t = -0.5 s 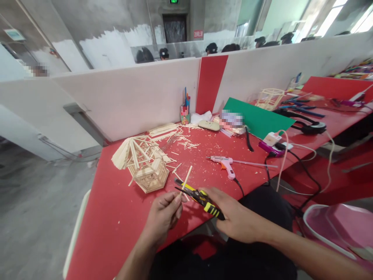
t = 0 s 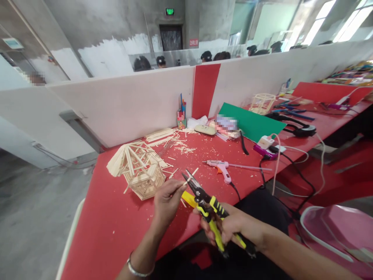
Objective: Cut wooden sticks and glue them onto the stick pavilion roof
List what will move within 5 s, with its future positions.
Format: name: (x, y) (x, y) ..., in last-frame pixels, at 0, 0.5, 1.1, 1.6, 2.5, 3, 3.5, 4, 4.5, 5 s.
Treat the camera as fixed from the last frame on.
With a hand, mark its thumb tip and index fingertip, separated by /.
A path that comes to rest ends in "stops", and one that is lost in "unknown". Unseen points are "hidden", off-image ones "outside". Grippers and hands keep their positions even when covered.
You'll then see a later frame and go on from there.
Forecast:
yellow and black snips: (209, 207) (211, 203) (198, 195) (189, 199) (212, 192) (187, 204) (186, 204) (185, 204) (185, 204) (198, 191)
thin wooden stick: (191, 177) (187, 181) (182, 187) (175, 194) (172, 196) (171, 199) (172, 197) (171, 197) (172, 196) (171, 193)
left hand: (187, 185)/(190, 188) (201, 177)/(202, 162) (188, 193)/(186, 177) (179, 198)/(177, 184) (177, 202)/(176, 200) (178, 203)/(175, 190) (178, 203)/(174, 191) (178, 201)/(173, 190) (178, 203)/(173, 190) (176, 200)/(172, 187)
right hand: (224, 237)/(204, 219) (240, 247)/(202, 221) (206, 214)/(203, 184) (196, 220)/(193, 190) (213, 208)/(210, 184) (196, 225)/(191, 192) (195, 228)/(186, 198) (194, 227)/(187, 195) (193, 226)/(185, 199) (203, 208)/(200, 188)

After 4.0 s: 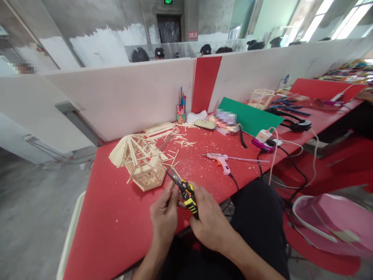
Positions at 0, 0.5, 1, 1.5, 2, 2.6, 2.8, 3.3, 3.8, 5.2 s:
yellow and black snips: (186, 194) (187, 194) (199, 182) (209, 182) (209, 182) (209, 182) (209, 182) (209, 182) (209, 182) (221, 182)
thin wooden stick: (174, 186) (174, 186) (173, 183) (172, 182) (169, 186) (123, 168) (125, 165) (124, 164) (126, 166) (177, 186)
left hand: (180, 190)/(176, 180) (180, 191)/(175, 180) (179, 189)/(174, 178) (176, 188)/(179, 192) (170, 191)/(175, 199) (126, 171)/(134, 178) (127, 168)/(135, 179) (126, 167)/(135, 178) (130, 169)/(137, 177) (179, 185)/(180, 183)
right hand: (195, 214)/(189, 185) (195, 213)/(187, 189) (204, 197)/(201, 179) (190, 178)/(190, 175) (167, 180)/(173, 192) (130, 167)/(125, 158) (129, 167)/(124, 157) (127, 166)/(122, 156) (138, 165)/(125, 156) (226, 200)/(222, 174)

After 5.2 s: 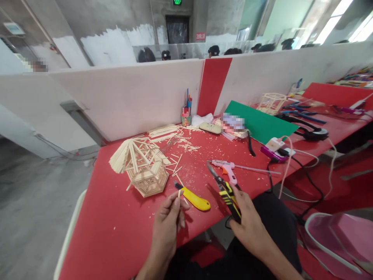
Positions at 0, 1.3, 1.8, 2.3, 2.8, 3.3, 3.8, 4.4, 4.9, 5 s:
yellow and black snips: (227, 194) (184, 218) (181, 214) (178, 211) (218, 194) (209, 196) stops
thin wooden stick: (179, 197) (173, 205) (170, 203) (170, 201) (170, 197) (167, 203) (129, 181) (124, 171) stops
left hand: (181, 197)/(183, 193) (174, 210)/(175, 204) (172, 211)/(171, 204) (171, 207)/(168, 200) (172, 200)/(174, 202) (167, 205)/(170, 214) (131, 191)/(138, 194) (127, 177)/(133, 182) stops
right hand: (232, 214)/(228, 184) (191, 244)/(186, 207) unknown

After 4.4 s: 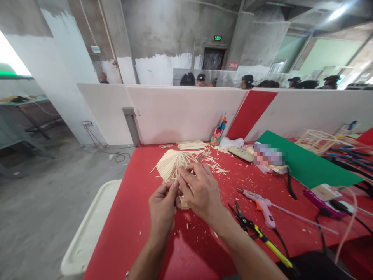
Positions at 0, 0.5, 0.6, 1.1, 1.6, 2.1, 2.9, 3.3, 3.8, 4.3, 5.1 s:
pink hot glue gun: (262, 203) (262, 203) (262, 203) (262, 203) (262, 203) (257, 197) (215, 148) (199, 154) (204, 146) (205, 149) (205, 149)
thin wooden stick: (176, 175) (176, 174) (177, 174) (177, 175) (178, 175) (181, 172) (174, 180) stops
left hand: (179, 181)/(179, 188) (180, 180)/(181, 190) (179, 180)/(181, 190) (180, 180)/(182, 190) (181, 179)/(182, 189) (183, 179)/(183, 185) (178, 186)/(180, 191) (178, 187)/(182, 193) (170, 193)/(173, 196) (166, 196)/(168, 193) (176, 193)/(179, 201)
right hand: (181, 178)/(176, 166) (181, 177)/(177, 164) (181, 178)/(177, 164) (183, 178)/(176, 164) (184, 178)/(175, 164) (259, 202)/(261, 197) (219, 165)/(225, 156) (210, 166)/(210, 155) (212, 160)/(213, 149) (215, 162)/(216, 151) (215, 163)/(215, 150)

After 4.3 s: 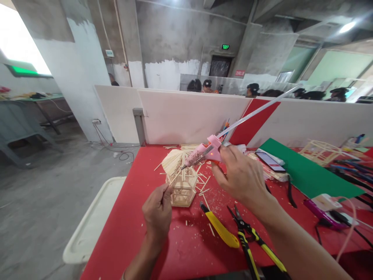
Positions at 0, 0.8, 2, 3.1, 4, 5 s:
pink hot glue gun: (207, 150) (209, 150) (202, 157) (206, 153) stops
thin wooden stick: (175, 178) (177, 177) (179, 173) (181, 171) stops
left hand: (169, 189)/(171, 187) (179, 187)/(181, 195) (182, 180)/(184, 187) (182, 176)/(183, 185) (182, 179)/(185, 188) (182, 180)/(186, 189)
right hand: (216, 161)/(217, 152) (216, 161)/(216, 151) (212, 165)/(211, 157) (210, 164)/(214, 155) stops

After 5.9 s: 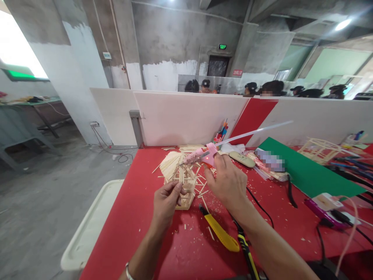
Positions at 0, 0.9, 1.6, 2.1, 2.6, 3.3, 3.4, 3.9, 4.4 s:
pink hot glue gun: (205, 154) (242, 166) (259, 197) (252, 195) (248, 196) stops
left hand: (184, 183)/(184, 186) (181, 188)/(184, 194) (219, 206)/(221, 218) (217, 205)/(218, 204) (217, 203)/(215, 205) (215, 202)/(215, 205) (215, 204)/(216, 206) (207, 200)/(209, 202) (217, 206)/(211, 202)
right hand: (210, 166)/(213, 156) (235, 177)/(246, 172) (249, 203)/(257, 205) (255, 196)/(258, 197) (219, 170)/(220, 166) (211, 169)/(211, 165) (211, 168)/(212, 165) (211, 187)/(209, 190) (210, 184)/(212, 182)

